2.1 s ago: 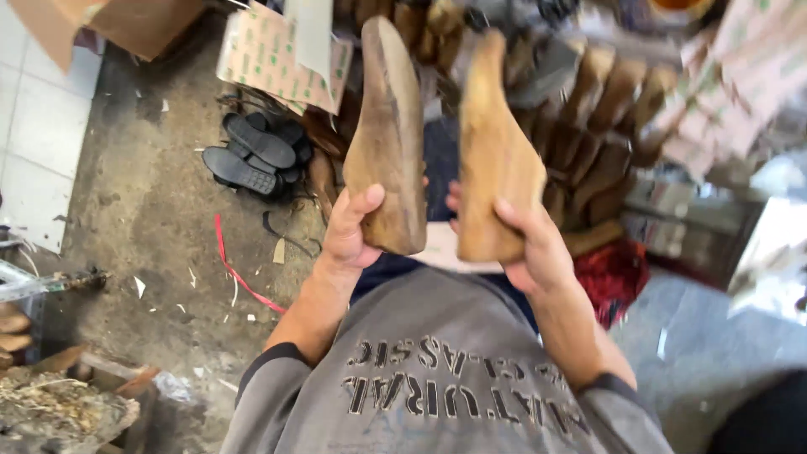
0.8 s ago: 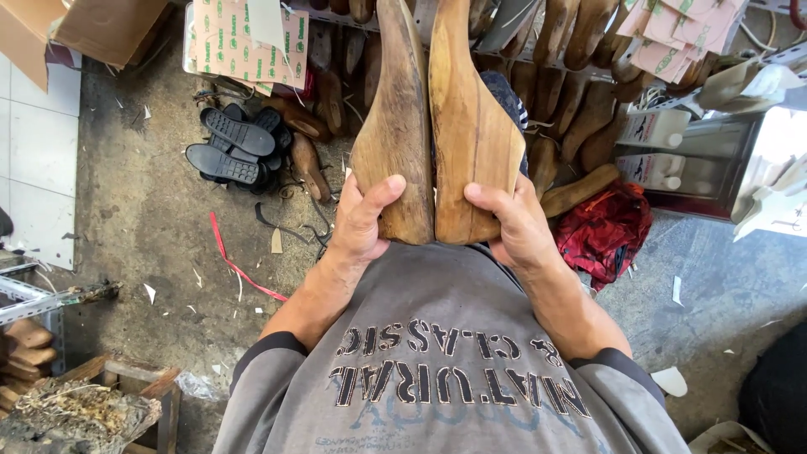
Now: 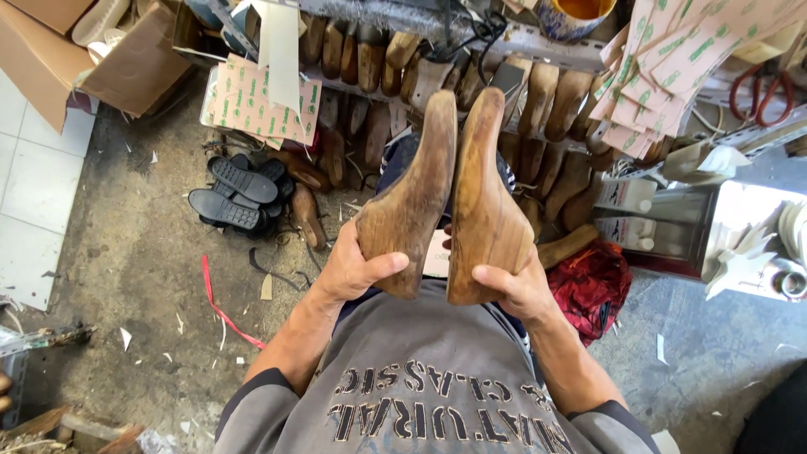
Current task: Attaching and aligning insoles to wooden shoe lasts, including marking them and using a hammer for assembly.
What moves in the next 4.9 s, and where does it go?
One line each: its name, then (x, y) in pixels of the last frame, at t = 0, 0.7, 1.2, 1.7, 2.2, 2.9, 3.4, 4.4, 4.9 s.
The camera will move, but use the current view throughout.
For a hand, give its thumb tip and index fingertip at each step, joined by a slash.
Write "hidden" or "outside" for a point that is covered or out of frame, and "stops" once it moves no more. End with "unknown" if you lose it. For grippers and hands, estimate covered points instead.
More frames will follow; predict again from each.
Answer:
darker wooden shoe last: (410, 202) (399, 223) (399, 193) (398, 192) (397, 185) (395, 183) (401, 200) (379, 169) (386, 122)
honey-brown wooden shoe last: (487, 208) (487, 234) (464, 194) (461, 194) (462, 187) (461, 184) (476, 205) (483, 188) (475, 164)
left hand: (419, 263)/(412, 215) (384, 279)/(396, 206) (418, 222)/(407, 202) (414, 218)/(405, 198) (413, 220)/(403, 198) (415, 225)/(403, 199) (402, 257)/(394, 197) (390, 160)/(383, 162) (380, 138)/(378, 128)
right hand: (452, 266)/(465, 224) (467, 302)/(467, 224) (451, 227)/(456, 205) (446, 229)/(454, 208) (445, 232)/(459, 204) (442, 234)/(454, 208) (447, 267)/(460, 210) (498, 228)/(509, 176) (485, 204)/(501, 152)

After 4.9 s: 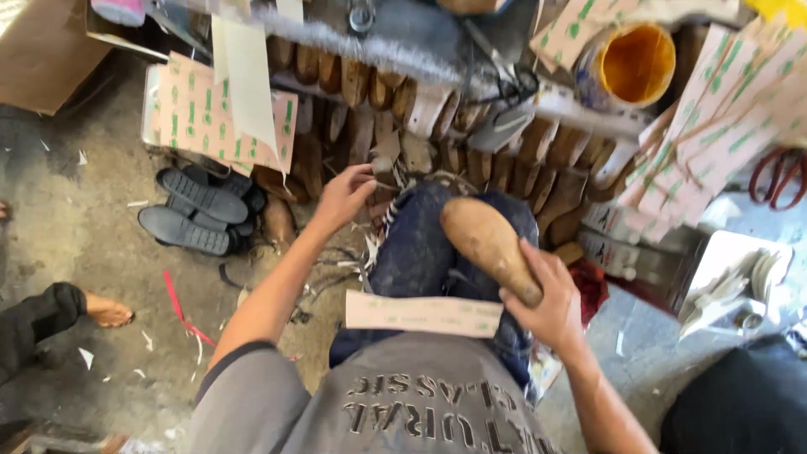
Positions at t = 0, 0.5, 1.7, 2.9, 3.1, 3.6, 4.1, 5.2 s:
honey-brown wooden shoe last: (492, 247) (556, 308) (461, 352) (451, 349) (468, 346) (479, 305) (497, 298) hidden
pink insole board strip: (422, 314) (432, 306) (418, 297) (413, 287) (429, 286) (441, 268) (494, 257) (463, 241)
left hand: (375, 184)/(372, 165) (407, 335)/(413, 318) (470, 370)/(495, 309) (442, 394)/(494, 303) (481, 414)/(517, 332) (490, 367)/(522, 293) (496, 324)/(505, 249) (465, 237)/(519, 226)
right hand: (501, 294)/(522, 240) (536, 347)/(556, 320) (468, 424)/(503, 366) (480, 428)/(496, 351) (488, 419)/(503, 344) (506, 399)/(516, 326) (614, 310)/(628, 294) outside

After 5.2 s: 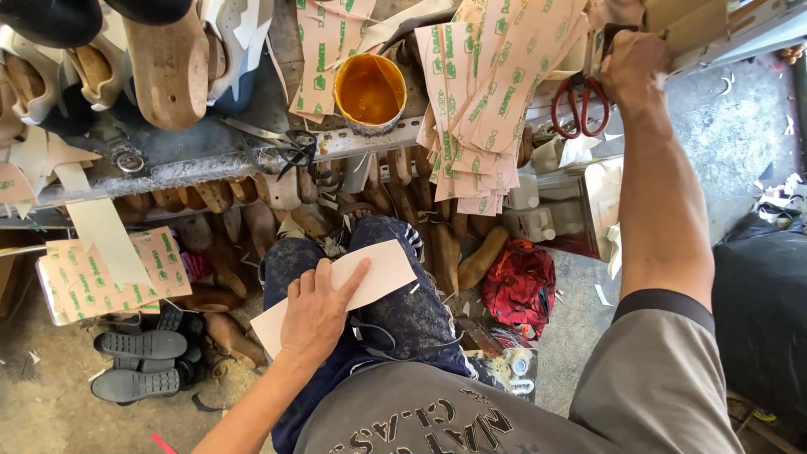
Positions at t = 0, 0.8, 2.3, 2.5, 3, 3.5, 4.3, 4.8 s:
pink insole board strip: (338, 293) (336, 307) (331, 313) (338, 310) (339, 312) (339, 310) (329, 318) (330, 311)
left hand: (332, 290)/(365, 261) (335, 298)/(363, 271) (330, 305)/(352, 277) (334, 303)/(353, 276) (333, 304)/(355, 276) (332, 303)/(356, 276) (318, 311)/(361, 285) (324, 309)/(363, 283)
right hand: (612, 57)/(626, 64) (398, 281)/(395, 281) (367, 300)/(370, 300) (459, 228)/(462, 228) (572, 128)/(568, 145) (369, 298)/(368, 300) (387, 283)/(390, 284) (382, 281)/(388, 284)

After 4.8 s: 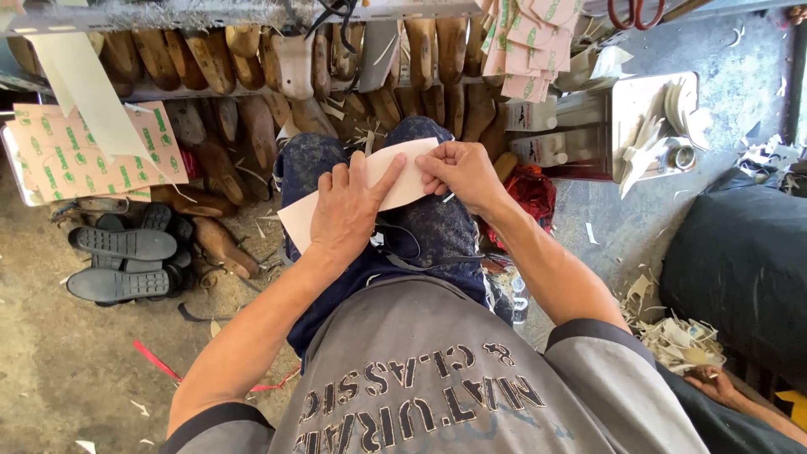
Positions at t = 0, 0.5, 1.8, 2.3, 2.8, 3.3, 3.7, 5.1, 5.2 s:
stack of pink insole sheets with green print: (527, 44) (533, 21) outside outside outside outside outside (566, 37) (566, 37)
right hand: (419, 160)/(423, 166) (558, 1)/(588, 11) outside outside outside outside outside outside outside

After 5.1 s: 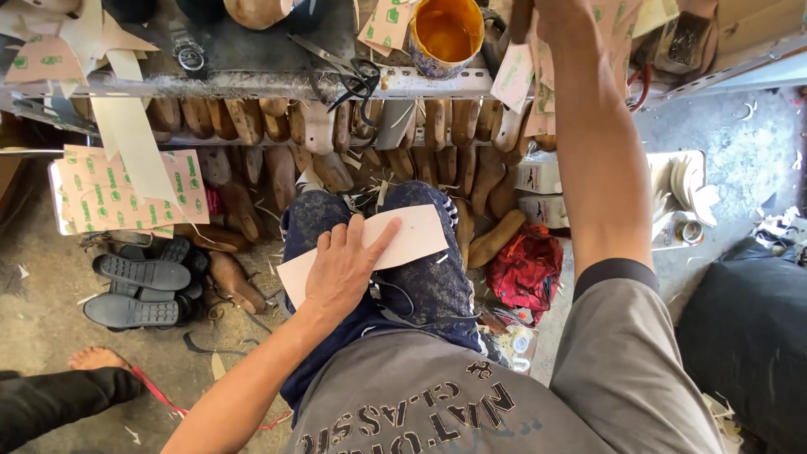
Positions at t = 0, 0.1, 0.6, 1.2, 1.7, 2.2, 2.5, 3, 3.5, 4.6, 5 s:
honey-brown wooden shoe last: hidden hidden hidden hidden hidden hidden hidden (371, 290) hidden (382, 288) (393, 281)
pink insole board strip: (366, 250) (367, 251) (371, 248) (373, 249) (375, 249) (377, 254) (382, 262) (390, 257) (389, 256) (392, 260) (382, 259)
cobbler's hammer with wooden handle: (522, 19) (531, 21) (488, 213) (465, 249) (448, 319) (431, 333) (431, 333) (431, 333) (431, 333) (355, 340) (447, 347)
left hand: (358, 248)/(399, 219) (360, 248)/(401, 219) (359, 244)/(402, 221) (372, 247)/(411, 225) (369, 247)/(396, 222) (376, 257)/(399, 229) (373, 277)/(315, 224) (329, 287)/(323, 262) (334, 293)/(330, 265) (330, 293)/(333, 265) (222, 294)/(165, 282)
right hand: outside outside (466, 237)/(477, 233) (445, 256)/(461, 262) (455, 324)/(459, 319) (408, 252)/(408, 253) (380, 277)/(380, 278) (349, 283)/(350, 286) (377, 284)/(400, 294) (333, 315)/(337, 293) (457, 336)/(469, 333)

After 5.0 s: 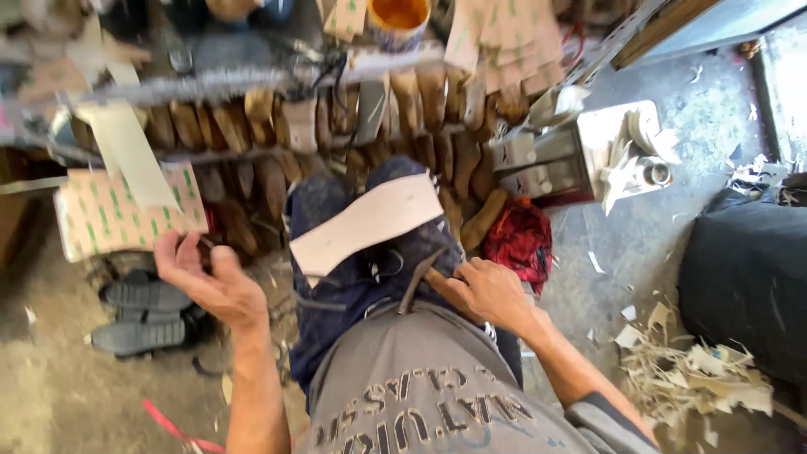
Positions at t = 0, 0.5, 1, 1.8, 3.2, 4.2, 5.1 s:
honey-brown wooden shoe last: (378, 222) (386, 197) (463, 219) (510, 234) (156, 288) stops
pink insole board strip: (368, 222) (394, 168) (438, 177) (483, 228) (130, 292) (159, 299) (159, 299)
cobbler's hammer with wooden handle: (435, 275) (479, 314) (479, 314) (479, 314) (449, 277) (459, 287) (459, 287)
light tan wooden shoe last: (233, 8) (233, 8) (233, 8) (233, 8) (233, 8) outside (377, 220)
left hand: (221, 247)/(168, 237) (405, 213)/(364, 144) (482, 276)/(449, 197) (419, 281)/(392, 236) (173, 291)/(161, 298) (278, 277)/(266, 259) (336, 233)/(301, 205)
right hand: (449, 282)/(461, 281) (463, 252)/(458, 240) (459, 265)/(464, 248) (516, 284)/(535, 244) (454, 280)/(458, 262) outside (490, 54)/(534, 18)

